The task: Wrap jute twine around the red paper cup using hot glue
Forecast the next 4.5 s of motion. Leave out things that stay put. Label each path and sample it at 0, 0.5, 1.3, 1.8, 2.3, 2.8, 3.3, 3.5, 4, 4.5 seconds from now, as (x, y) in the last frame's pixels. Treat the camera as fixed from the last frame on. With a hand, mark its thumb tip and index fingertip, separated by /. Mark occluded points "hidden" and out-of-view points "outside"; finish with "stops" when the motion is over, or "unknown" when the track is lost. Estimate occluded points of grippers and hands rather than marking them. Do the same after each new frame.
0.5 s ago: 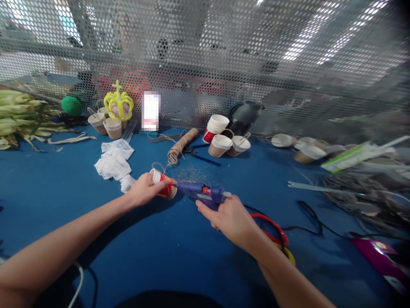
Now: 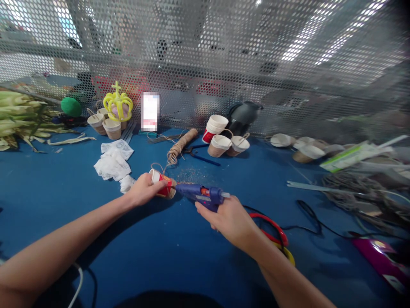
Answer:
right hand: (197, 202)/(204, 216) (196, 199)/(203, 211) (197, 200)/(205, 214) (196, 197)/(202, 210) (195, 195)/(202, 209) (195, 194)/(203, 210) (197, 195)/(199, 209) (196, 195)/(198, 207) (196, 195)/(198, 206) (196, 197)/(205, 212)

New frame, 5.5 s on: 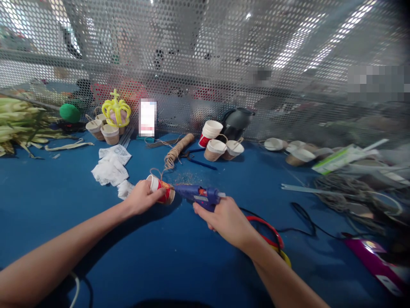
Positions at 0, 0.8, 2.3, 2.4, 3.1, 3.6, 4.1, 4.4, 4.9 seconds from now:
red paper cup: (161, 191) (162, 189) (160, 185) (160, 185) (158, 180) (165, 189) (176, 212) (172, 207) (171, 206)
blue hot glue gun: (201, 195) (203, 191) (202, 198) (202, 198) (221, 172) (210, 175) (221, 179) stops
jute twine strand: (160, 173) (160, 173) (160, 173) (160, 173) (160, 173) (160, 173) (160, 173) (188, 187) (189, 186)
left hand: (164, 189)/(155, 199) (166, 190)/(158, 200) (165, 185)/(163, 193) (165, 185)/(164, 192) (163, 179)/(159, 188) (169, 195)/(157, 205) (178, 224)/(168, 234) (177, 205)/(169, 216) (177, 204)/(170, 212)
right hand: (195, 203)/(199, 213) (195, 199)/(199, 211) (196, 205)/(197, 213) (195, 206)/(196, 214) (214, 177)/(219, 188) (209, 174)/(217, 185) (169, 190)/(166, 193) (187, 175)/(189, 180) (188, 171)/(190, 179)

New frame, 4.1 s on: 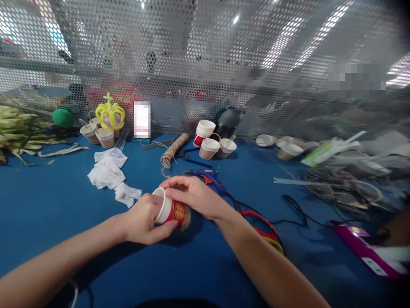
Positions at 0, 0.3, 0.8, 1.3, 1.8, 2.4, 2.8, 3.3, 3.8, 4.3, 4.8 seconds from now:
red paper cup: (173, 210) (169, 206) (168, 205) (168, 204) (168, 204) (168, 207) (168, 206) (168, 206) (167, 203) (159, 186) (160, 186)
jute twine strand: (165, 174) (182, 184) (184, 184) (182, 185) (186, 186) (182, 186) (182, 184) (182, 184) (176, 180) (163, 168) (163, 168)
left hand: (175, 222)/(166, 233) (174, 203)/(166, 215) (173, 203)/(167, 211) (172, 208)/(161, 217) (172, 208)/(162, 219) (171, 216)/(160, 227) (170, 216)/(157, 228) (171, 217)/(157, 229) (170, 208)/(163, 216) (162, 180)/(168, 180) (164, 182)/(169, 184)
right hand: (166, 189)/(163, 192) (182, 174)/(184, 178) (183, 169)/(186, 178) (179, 173)/(182, 182) (185, 172)/(187, 181) (178, 180)/(181, 188) (177, 181)/(181, 189) (179, 179)/(183, 189) (175, 178)/(178, 187) (171, 190)/(169, 188) (172, 190)/(172, 189)

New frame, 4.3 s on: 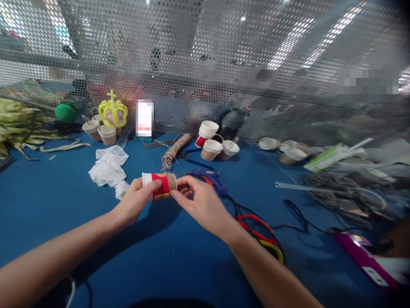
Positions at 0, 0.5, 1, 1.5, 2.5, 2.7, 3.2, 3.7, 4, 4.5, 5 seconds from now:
red paper cup: (160, 186) (160, 185) (164, 182) (165, 186) (168, 200) (168, 198) (163, 194) (161, 192) stops
blue hot glue gun: (211, 179) (211, 179) (211, 179) (211, 179) (211, 179) (211, 179) (210, 178) (206, 177) (202, 190) (198, 192) (196, 195)
left hand: (164, 180)/(169, 180) (165, 182)/(170, 184) (165, 184)/(167, 186) (168, 182)/(170, 186) (167, 192)/(160, 201) (167, 191)/(160, 199) (164, 190)/(165, 196) (160, 187)/(161, 193) stops
right hand: (172, 191)/(170, 189) (173, 190)/(173, 190) (181, 185)/(185, 189) (183, 182)/(172, 175) (180, 181)/(160, 188) (184, 177)/(166, 184) (215, 186)/(218, 186) (198, 189)/(201, 192) (194, 199)/(197, 206) (195, 197)/(194, 205) (198, 201)/(194, 207)

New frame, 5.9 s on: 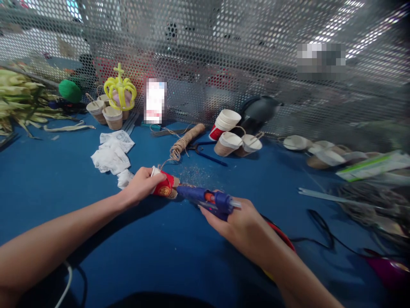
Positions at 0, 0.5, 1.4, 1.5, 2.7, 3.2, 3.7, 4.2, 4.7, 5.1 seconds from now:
blue hot glue gun: (208, 199) (208, 200) (208, 192) (209, 192) (211, 192) (210, 200) (210, 199) (212, 194) (210, 191) (211, 199)
left hand: (167, 178)/(170, 186) (168, 178)/(167, 186) (168, 181)/(163, 191) (168, 181)/(163, 191) (168, 184)/(164, 195) (169, 182)/(172, 188) (168, 182)/(171, 188) (169, 184)/(170, 192) (168, 186)/(168, 194) (169, 183)/(172, 190)
right hand: (208, 205)/(204, 209) (211, 207)/(205, 213) (207, 198)/(208, 208) (207, 198)/(208, 209) (208, 197)/(206, 208) (212, 205)/(204, 210) (211, 206)/(207, 213) (209, 200)/(212, 212) (209, 196)/(211, 210) (211, 204)/(206, 207)

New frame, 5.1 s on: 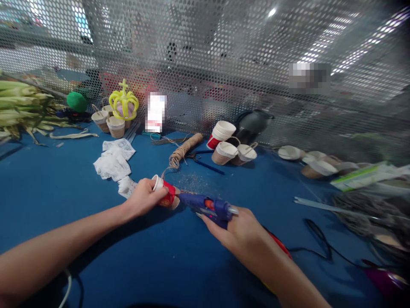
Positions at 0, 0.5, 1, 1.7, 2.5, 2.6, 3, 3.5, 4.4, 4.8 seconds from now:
red paper cup: (167, 193) (166, 192) (167, 185) (176, 204) (174, 206) (174, 206) (174, 208) (175, 207) (168, 190) (168, 187)
blue hot glue gun: (208, 206) (204, 210) (228, 172) (220, 182) stops
jute twine strand: (166, 171) (166, 171) (166, 171) (166, 171) (196, 189) (195, 189) (193, 191) (190, 191) (170, 170) (170, 170)
left hand: (168, 190)/(170, 197) (168, 190)/(170, 197) (165, 185)/(165, 194) (174, 213)/(166, 224) (177, 200)/(170, 206) (177, 200)/(171, 205) (178, 201)/(170, 209) (177, 208)/(171, 217) (170, 180)/(170, 185) (169, 179)/(174, 180)
right hand: (208, 212)/(203, 214) (206, 217)/(200, 222) (222, 175)/(222, 187) (189, 185)/(185, 198) (190, 187)/(188, 183) (190, 185)/(188, 181) (188, 183)/(186, 181) (185, 187)/(182, 185) (191, 177)/(189, 178) (182, 192)/(179, 187)

